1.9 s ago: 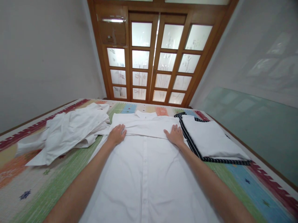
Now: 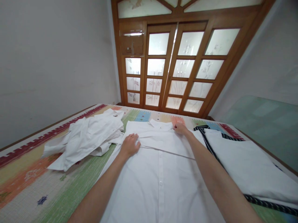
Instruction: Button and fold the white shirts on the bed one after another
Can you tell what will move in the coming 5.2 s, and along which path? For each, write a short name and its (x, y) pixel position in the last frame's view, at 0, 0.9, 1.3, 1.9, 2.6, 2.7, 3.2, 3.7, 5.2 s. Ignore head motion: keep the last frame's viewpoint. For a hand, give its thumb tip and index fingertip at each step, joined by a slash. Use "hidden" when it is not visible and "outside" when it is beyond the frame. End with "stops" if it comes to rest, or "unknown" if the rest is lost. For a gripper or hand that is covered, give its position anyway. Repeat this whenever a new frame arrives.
white button-up shirt: (161, 170) (161, 172) (161, 172) (161, 172) (161, 173) (161, 172) (161, 174) (160, 179) (160, 179)
left hand: (138, 142)/(139, 137) (138, 142)/(139, 137) (138, 142)/(139, 137) (138, 142)/(140, 137) (138, 142)/(139, 137) (138, 142)/(139, 137) (139, 142)/(140, 137) (139, 142)/(139, 137) (126, 138)/(120, 135)
right hand: (175, 128)/(174, 130) (180, 128)/(179, 127) (180, 130)/(180, 130) (175, 129)/(175, 129) (186, 130)/(187, 130) (187, 129)/(188, 130) (191, 130)/(191, 128) (176, 134)/(181, 131) (182, 140)/(188, 135)

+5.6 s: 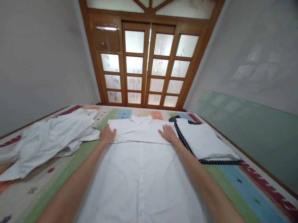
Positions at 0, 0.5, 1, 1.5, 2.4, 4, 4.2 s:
white button-up shirt: (141, 167) (138, 167) (138, 165) (139, 167) (140, 169) (139, 174) (140, 180)
left hand: (113, 129)/(108, 125) (105, 130)/(107, 126) (105, 130)/(107, 128) (107, 129)/(108, 126) (117, 134)/(112, 129) unknown
right hand: (158, 131)/(163, 126) (165, 126)/(164, 126) (167, 124)/(167, 125) (159, 121)/(160, 119) (159, 135)/(160, 130) (186, 171)/(181, 161) (196, 173)/(188, 166)

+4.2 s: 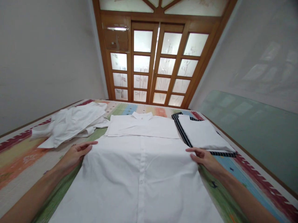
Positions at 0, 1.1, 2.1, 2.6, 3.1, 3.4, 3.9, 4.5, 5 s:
white button-up shirt: (142, 161) (145, 164) (144, 168) (144, 169) (146, 163) (144, 149) (144, 147) stops
right hand: (189, 155)/(184, 152) (191, 150)/(191, 154) (188, 158)/(191, 161) (197, 177)/(196, 168) (202, 162)/(199, 160) (186, 141)/(185, 138) (188, 142)/(186, 140) (179, 136)/(179, 133) (186, 152)/(187, 148)

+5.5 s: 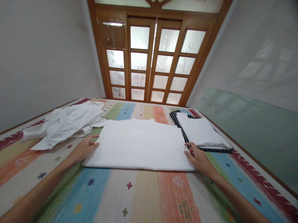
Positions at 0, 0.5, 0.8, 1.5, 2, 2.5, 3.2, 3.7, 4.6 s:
white button-up shirt: (141, 146) (142, 146) (142, 146) (139, 145) (139, 145) (142, 156) (141, 160) (140, 160) (144, 176)
left hand: (100, 143)/(99, 138) (100, 144)/(101, 140) (98, 147)/(97, 145) (147, 184)/(150, 164) (144, 174)/(145, 165) (120, 151)/(124, 149) (126, 141)/(125, 132) (122, 133)/(120, 129) (105, 118)/(107, 130)
right hand: (186, 151)/(184, 147) (187, 155)/(186, 154) (188, 157)/(187, 159) (140, 133)/(141, 127) (138, 127)/(140, 122) (155, 136)/(159, 125) (164, 148)/(161, 137) (167, 138)/(167, 131) (191, 125)/(187, 126)

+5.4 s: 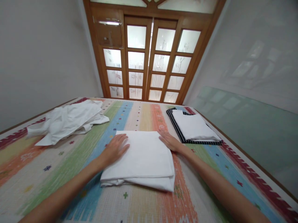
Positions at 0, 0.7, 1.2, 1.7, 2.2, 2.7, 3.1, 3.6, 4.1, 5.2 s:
white button-up shirt: (141, 158) (142, 159) (144, 158) (154, 150) (157, 151) (164, 152) (177, 145) (210, 105) (199, 121) (194, 125)
left hand: (127, 145)/(128, 139) (139, 166)/(144, 158) (129, 136)/(130, 132) (126, 151)/(120, 159) (133, 142)/(128, 140) (139, 144)/(140, 145) (147, 141)/(144, 135) (179, 107)/(173, 101) (184, 127)/(178, 122) (164, 127)/(166, 126)
right hand: (160, 138)/(157, 133) (143, 165)/(140, 150) (152, 179)/(138, 173) (175, 146)/(175, 138) (168, 144)/(168, 144) (172, 147)/(170, 148) (174, 144)/(172, 137) (208, 106)/(205, 102) (207, 126)/(208, 127) (188, 128)/(189, 124)

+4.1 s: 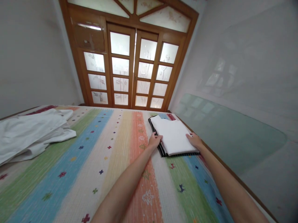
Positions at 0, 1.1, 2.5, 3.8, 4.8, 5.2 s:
white button-up shirt: (174, 135) (167, 143) stops
white button-up shirt: (28, 133) (28, 133) (37, 117) (111, 134) (110, 145) (111, 143)
left hand: (164, 138)/(158, 132) (143, 139)/(145, 138) (83, 91)/(86, 96) (60, 110)/(55, 121) (85, 191)/(80, 191) (79, 173)/(81, 171)
right hand: (186, 135)/(188, 135) (168, 138)/(170, 133) (125, 145)/(128, 133) (159, 96)/(159, 107) (137, 161)/(138, 161) (139, 152)/(139, 152)

